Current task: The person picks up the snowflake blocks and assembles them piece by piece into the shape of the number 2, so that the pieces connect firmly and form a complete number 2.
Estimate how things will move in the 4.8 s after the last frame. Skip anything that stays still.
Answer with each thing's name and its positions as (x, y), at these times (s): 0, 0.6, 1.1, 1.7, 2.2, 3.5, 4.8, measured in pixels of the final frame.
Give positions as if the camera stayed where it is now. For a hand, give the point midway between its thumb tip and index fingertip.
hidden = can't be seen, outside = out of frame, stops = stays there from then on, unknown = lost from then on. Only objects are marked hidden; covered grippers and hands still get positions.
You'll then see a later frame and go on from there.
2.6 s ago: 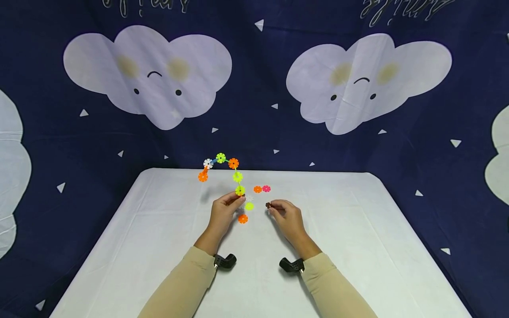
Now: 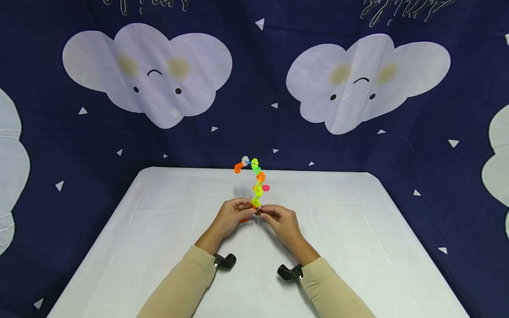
curved chain of colorful snowflake blocks: (258, 189) (261, 188) (261, 190) (263, 195) (261, 191) (234, 174) (254, 182)
brown snowflake block: (258, 211) (260, 209) (260, 210) (259, 212) (257, 210) (238, 193) (251, 203)
orange snowflake block: (243, 221) hidden hidden hidden hidden (243, 220) (257, 203)
left hand: (255, 208) (256, 210) (255, 210) (256, 211) (255, 211) (236, 193) (249, 203)
right hand: (262, 212) (263, 211) (262, 212) (261, 213) (259, 211) (241, 223) (260, 206)

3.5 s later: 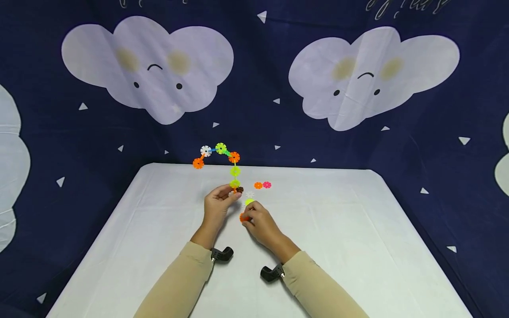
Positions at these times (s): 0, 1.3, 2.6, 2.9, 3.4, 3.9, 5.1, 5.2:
curved chain of colorful snowflake blocks: (235, 171) (255, 179) (250, 174) (234, 171) (232, 173) (232, 172) (242, 177) (244, 178)
brown snowflake block: (239, 190) (252, 200) (248, 197) (240, 190) (238, 190) (239, 190) (245, 196) (245, 196)
orange snowflake block: (244, 217) (258, 201) (255, 196) (246, 188) (244, 187) (244, 187) (250, 193) (251, 194)
neon yellow snowflake block: (249, 201) (249, 201) (249, 201) (249, 201) (248, 203) (246, 205) (260, 190) (259, 191)
left hand: (237, 190) (250, 200) (246, 196) (238, 191) (237, 191) (237, 191) (243, 196) (244, 196)
right hand: (242, 221) (262, 204) (265, 199) (263, 203) (248, 202) (248, 205) (262, 192) (261, 193)

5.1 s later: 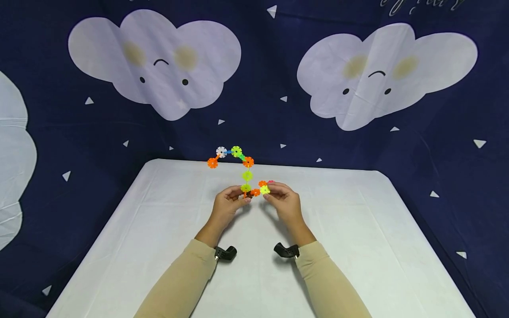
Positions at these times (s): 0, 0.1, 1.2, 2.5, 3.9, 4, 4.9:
curved chain of colorful snowflake blocks: (247, 176) (249, 177) (257, 183) (238, 168) (255, 176) stops
brown snowflake block: (250, 194) (250, 194) (252, 198) (240, 188) (251, 197) stops
orange snowflake block: (255, 192) (256, 193) (258, 198) (246, 185) (257, 197) stops
neon yellow snowflake block: (265, 189) (265, 190) (265, 197) (252, 182) (264, 195) stops
white snowflake block: hidden hidden hidden (251, 199) (268, 191) stops
left hand: (248, 194) (249, 195) (251, 197) (239, 187) (250, 196) stops
right hand: (267, 191) (266, 192) (266, 197) (251, 198) (273, 194) stops

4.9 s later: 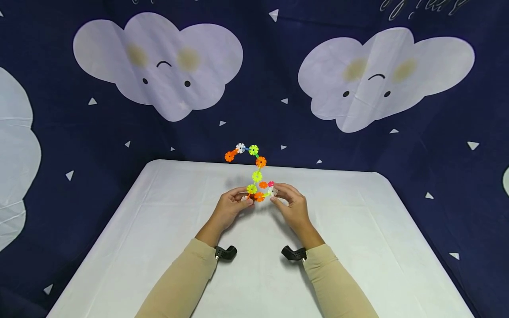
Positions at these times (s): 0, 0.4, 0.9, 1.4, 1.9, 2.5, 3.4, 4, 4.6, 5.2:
curved chain of colorful snowflake blocks: (257, 177) (247, 170) (244, 169) (244, 170) (252, 174) (256, 178) (260, 181) (261, 180) (259, 178) (247, 170)
brown snowflake block: (254, 197) (246, 190) (244, 190) (243, 189) (249, 193) (252, 197) (253, 198) (253, 197) (251, 195) (245, 190)
orange snowflake block: (259, 196) (251, 189) (249, 188) (249, 188) (255, 193) (257, 197) (259, 197) (259, 197) (257, 195) (251, 189)
neon yellow snowflake block: (266, 194) (258, 186) (256, 185) (256, 185) (262, 190) (265, 195) (266, 196) (265, 197) (264, 194) (258, 187)
white snowflake block: (270, 192) (264, 183) (262, 182) (262, 183) (267, 187) (272, 193) (272, 195) (272, 196) (270, 192) (265, 184)
white snowflake block: hidden hidden hidden (264, 192) (279, 189) (281, 190) (279, 193) (280, 194) (277, 190) (271, 182)
left hand: (251, 196) (245, 189) (243, 188) (243, 188) (248, 192) (251, 196) (252, 196) (252, 196) (250, 193) (244, 189)
right hand: (274, 193) (269, 195) (253, 196) (264, 194) (281, 191) (284, 192) (281, 194) (282, 195) (283, 189) (272, 184)

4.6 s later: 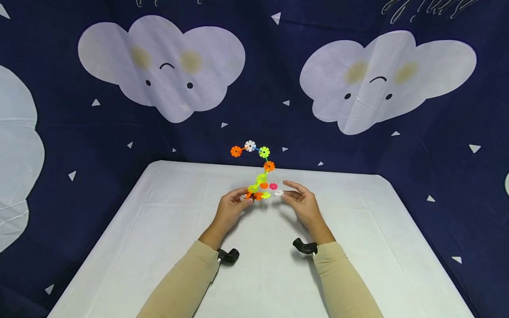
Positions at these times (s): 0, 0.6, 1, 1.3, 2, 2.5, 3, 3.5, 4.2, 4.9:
curved chain of colorful snowflake blocks: (261, 179) (249, 171) (247, 172) (248, 177) (246, 180) stops
brown snowflake block: (253, 196) (247, 191) (247, 192) (246, 193) (246, 197) (246, 202) stops
white snowflake block: (272, 193) (266, 186) (266, 185) (269, 188) (266, 196) (267, 201) (265, 202) stops
white snowflake block: (278, 192) (272, 183) (272, 183) (275, 185) (273, 194) (273, 199) (271, 201) (272, 200) (270, 200) (270, 197)
pink snowflake block: (274, 186) (278, 187) (281, 187) (285, 185) (282, 191) (282, 195) (281, 198) (280, 197) stops
right hand: (285, 190) (274, 185) (281, 188) (287, 183) (284, 189) (286, 193) (284, 196) (283, 196) (280, 195) (268, 189)

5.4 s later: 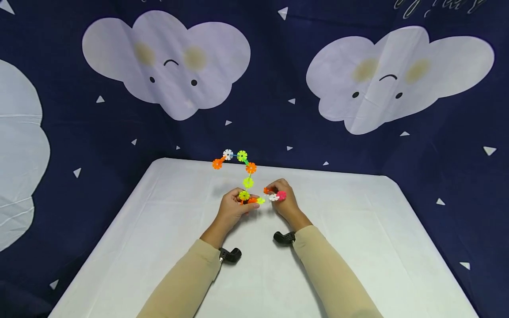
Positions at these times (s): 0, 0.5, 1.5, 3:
curved chain of colorful snowflake blocks: (248, 183) (249, 182) (249, 184) (261, 197)
brown snowflake block: (246, 201) (245, 201) (246, 202) (248, 214)
orange snowflake block: (253, 201) (253, 200) (252, 201) (254, 216)
neon yellow snowflake block: (261, 201) (260, 200) (260, 201) (262, 218)
white snowflake block: (267, 199) (267, 198) (266, 199) (269, 218)
white snowflake block: (274, 197) (273, 198) (273, 199) (276, 218)
pink snowflake block: (282, 195) (280, 195) (281, 196) (284, 216)
orange snowflake block: (268, 190) (295, 190) (288, 194) (291, 216)
left hand: (254, 202) (254, 202) (254, 203) (258, 218)
right hand: (269, 191) (296, 192) (291, 198) (291, 216)

